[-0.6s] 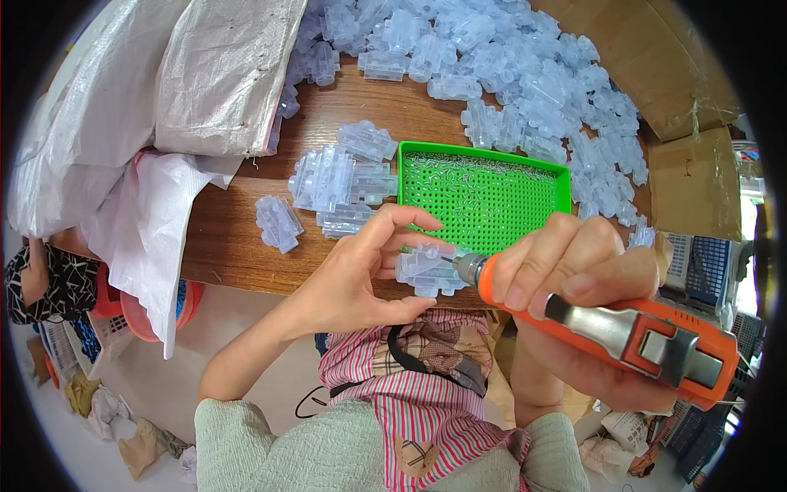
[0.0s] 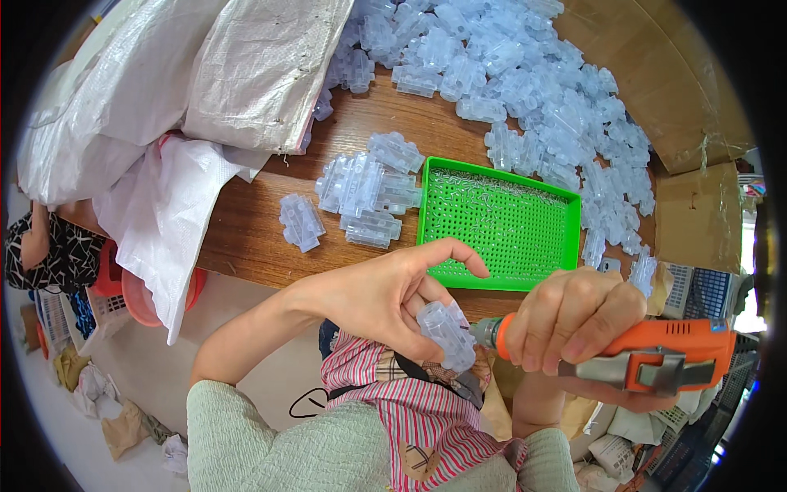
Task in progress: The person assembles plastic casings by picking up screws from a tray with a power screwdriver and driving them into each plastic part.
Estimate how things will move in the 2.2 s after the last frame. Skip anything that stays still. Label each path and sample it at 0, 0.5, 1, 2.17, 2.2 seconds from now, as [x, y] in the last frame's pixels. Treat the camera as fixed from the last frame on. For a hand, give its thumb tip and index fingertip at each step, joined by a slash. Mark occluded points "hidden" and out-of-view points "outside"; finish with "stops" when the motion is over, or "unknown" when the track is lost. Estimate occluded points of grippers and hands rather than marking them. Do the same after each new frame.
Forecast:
orange power screwdriver: [609, 351] [624, 351] [627, 393] [657, 353] [657, 343]
translucent plastic casing: [446, 336] [469, 290] [522, 279] [483, 239] [461, 219]
left hand: [432, 359]/[479, 277] [452, 309]/[481, 229] [520, 315]/[532, 253] [455, 275]/[466, 213] [430, 256]/[444, 194]
right hand: [651, 412]/[575, 355] [630, 427]/[581, 336] [616, 423]/[626, 400] [699, 433]/[691, 348] [710, 405]/[691, 320]

